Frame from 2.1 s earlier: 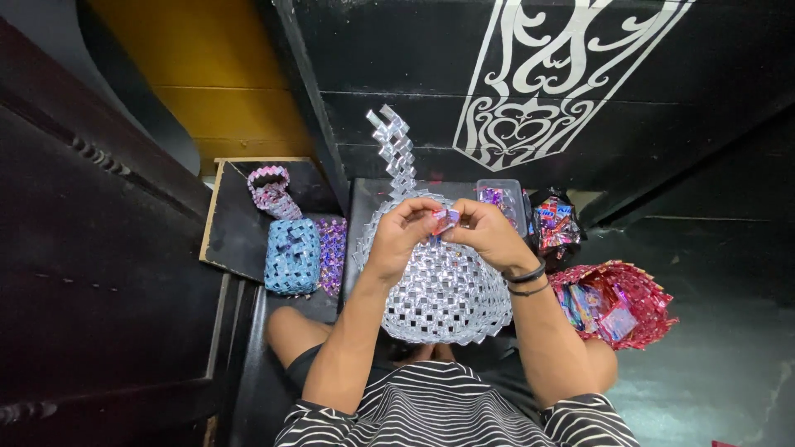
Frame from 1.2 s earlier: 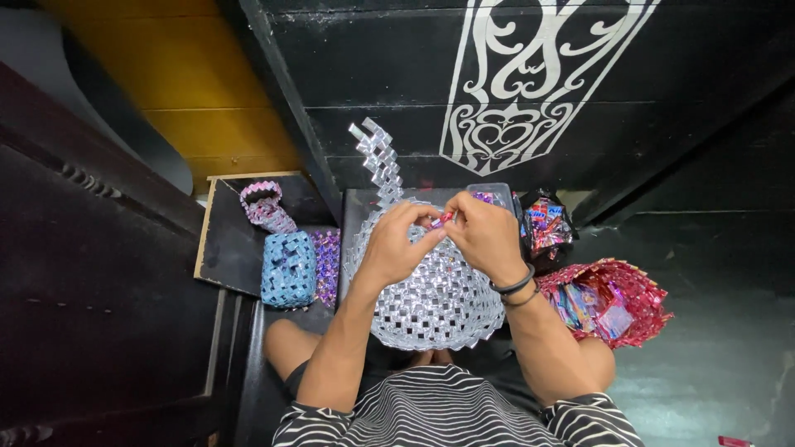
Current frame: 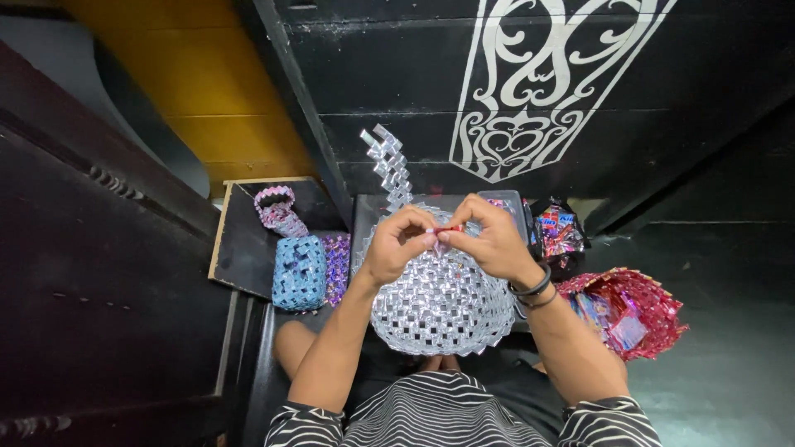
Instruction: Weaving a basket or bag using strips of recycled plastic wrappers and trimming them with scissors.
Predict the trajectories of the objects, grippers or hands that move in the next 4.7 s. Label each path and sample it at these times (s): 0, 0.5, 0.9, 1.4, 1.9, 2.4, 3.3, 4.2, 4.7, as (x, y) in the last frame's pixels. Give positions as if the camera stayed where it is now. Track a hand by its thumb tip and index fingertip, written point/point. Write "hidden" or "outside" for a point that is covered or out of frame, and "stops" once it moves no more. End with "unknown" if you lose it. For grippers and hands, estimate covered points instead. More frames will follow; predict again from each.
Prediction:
small foil wrapper with silver lining: (443, 235) (429, 241) (444, 247) (448, 233) (453, 229) (452, 223) (446, 231) (431, 218) (445, 220)
left hand: (436, 240)/(434, 235) (424, 225)/(425, 235) (446, 256)/(438, 246) (432, 232)/(440, 223) (454, 246)/(443, 220) (458, 249)/(438, 221) (455, 251)/(446, 236) (423, 214)/(426, 216) (442, 230)/(436, 218)
right hand: (442, 238)/(451, 235) (431, 249)/(437, 244) (435, 247)/(447, 240) (460, 217)/(460, 221) (451, 213)/(462, 221) (453, 213)/(449, 206) (454, 217)/(449, 212) (446, 220)/(453, 207) (454, 218)/(458, 229)

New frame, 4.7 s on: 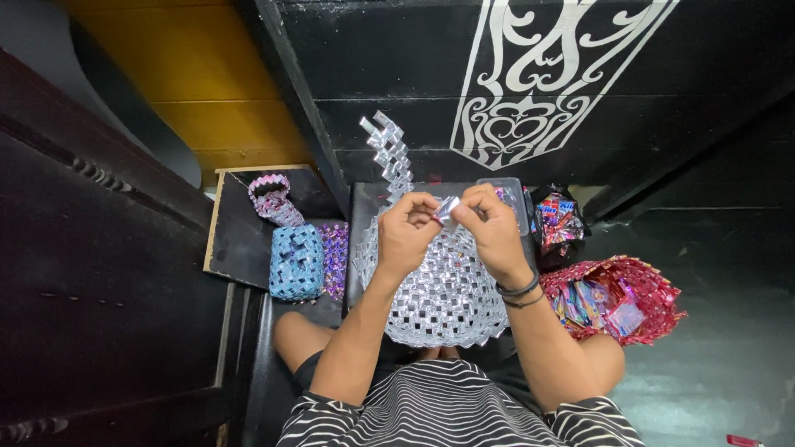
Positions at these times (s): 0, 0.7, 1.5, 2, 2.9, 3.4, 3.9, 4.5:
left hand: (442, 219)/(437, 207) (434, 216)/(425, 220) (422, 210)/(424, 201) (411, 211)/(400, 199) (439, 217)/(440, 216) (442, 208)/(439, 210) (443, 206)/(442, 210) (449, 209)/(440, 214)
right hand: (455, 207)/(459, 218) (450, 215)/(455, 226) (448, 214)/(451, 222) (439, 215)/(440, 212) (457, 208)/(454, 212) (453, 211)/(455, 213) (450, 210)/(455, 205) (456, 208)/(452, 214)

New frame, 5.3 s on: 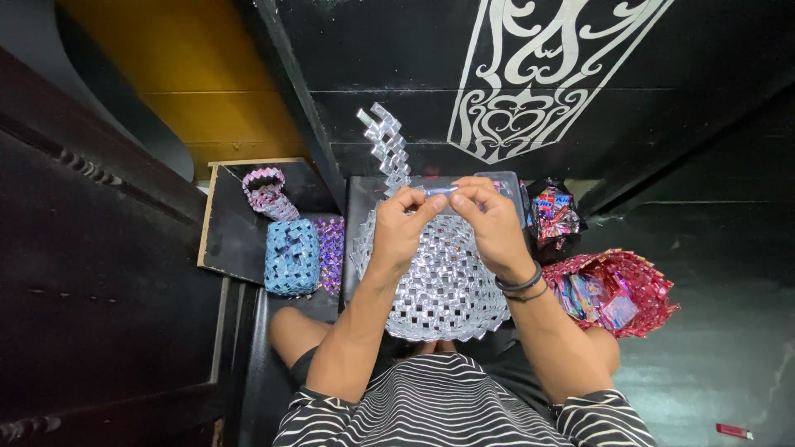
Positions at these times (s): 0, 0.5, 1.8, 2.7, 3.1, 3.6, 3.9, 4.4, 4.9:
small foil wrapper with silver lining: (440, 191) (449, 194) (439, 196) (450, 196) (448, 198) (452, 205) (451, 204) (455, 204) (477, 228)
left hand: (445, 199)/(433, 214) (451, 201)/(440, 213) (432, 197)/(434, 206) (454, 214)/(442, 212) (454, 212)/(442, 215) (458, 218)/(449, 217) (462, 215)/(448, 218) (459, 218)/(456, 228) (446, 237)/(450, 224)
right hand: (453, 199)/(450, 204) (452, 201)/(454, 201) (452, 210)/(457, 208) (454, 213)/(462, 214) (457, 212)/(454, 217) (459, 219)/(463, 222) (458, 216)/(463, 214) (465, 210)/(470, 202) (493, 230)/(491, 227)

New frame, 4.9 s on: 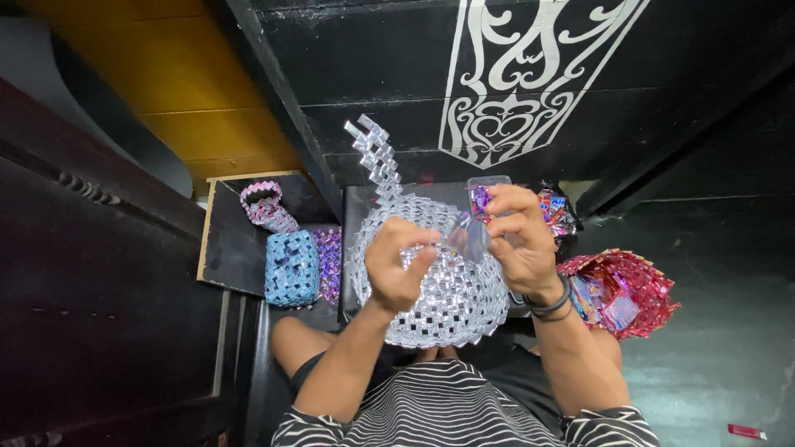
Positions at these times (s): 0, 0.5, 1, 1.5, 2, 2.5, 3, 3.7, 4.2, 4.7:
small foil wrapper with silver lining: (468, 236) (478, 245) (466, 251) (461, 245) (456, 204) (445, 201) (448, 203) (445, 210) stops
left hand: (436, 247)/(440, 234) (467, 247)/(471, 233) (454, 260)/(449, 257) (451, 248)/(440, 249) (442, 210)/(442, 200) (434, 206)/(432, 196) (436, 210)/(435, 200) (441, 213)/(441, 208) stops
right hand: (484, 238)/(482, 235) (484, 240)/(481, 239) (475, 256)/(484, 246) (474, 249)/(478, 244) (468, 209)/(468, 187) (453, 207)/(454, 193) (451, 210)/(451, 196) (454, 213)/(454, 206) (465, 210)/(464, 209) (448, 213)/(448, 211)

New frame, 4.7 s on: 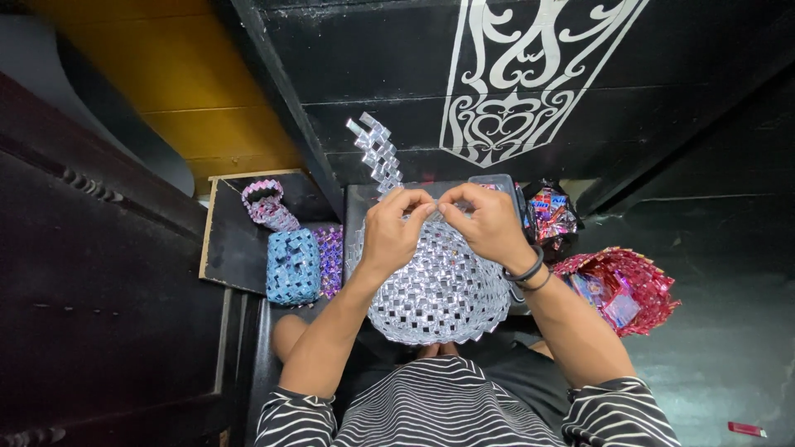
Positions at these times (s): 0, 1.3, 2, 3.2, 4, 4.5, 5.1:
left hand: (432, 205)/(431, 204) (425, 200)/(419, 197) (418, 208)/(415, 206) (425, 211)/(420, 207) (426, 211)/(423, 206) (433, 210)/(428, 206) (424, 202)/(421, 193)

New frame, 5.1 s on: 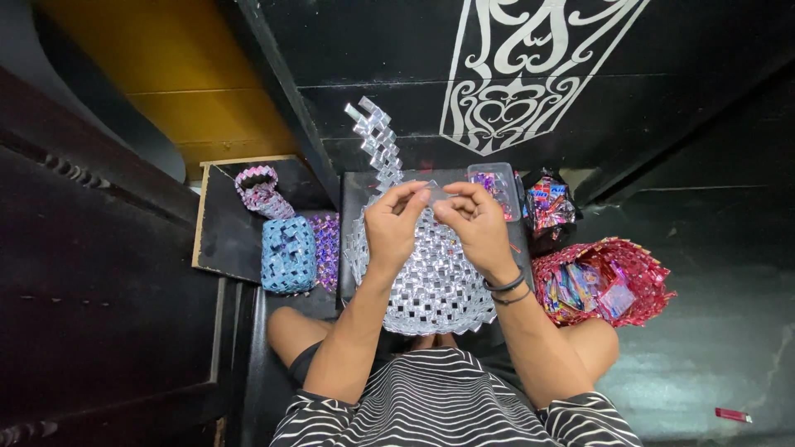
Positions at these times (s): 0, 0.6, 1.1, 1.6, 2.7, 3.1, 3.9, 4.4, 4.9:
small foil wrapper with silver lining: (436, 192) (443, 198) (455, 200) (473, 199) (507, 200) (490, 198) (482, 193) (478, 186) (479, 182)
scissors with black and white handles: hidden hidden hidden (518, 267) (563, 216) (540, 184) (541, 186) (526, 207) (487, 238)
left hand: (429, 193)/(426, 184) (440, 197)/(432, 186) (460, 218)/(450, 199) (479, 221)/(466, 207) (511, 216)/(495, 204) (494, 217)/(483, 202) (489, 218)/(478, 197) (482, 207)/(468, 186) (480, 204)/(458, 181)
right hand: (437, 210)/(448, 187) (452, 198)/(453, 188) (463, 188)/(460, 189) (537, 222)/(538, 221) (534, 240)/(549, 220) (502, 218)/(524, 194) (492, 214)/(519, 191) (486, 234)/(504, 216) (464, 275)/(475, 241)

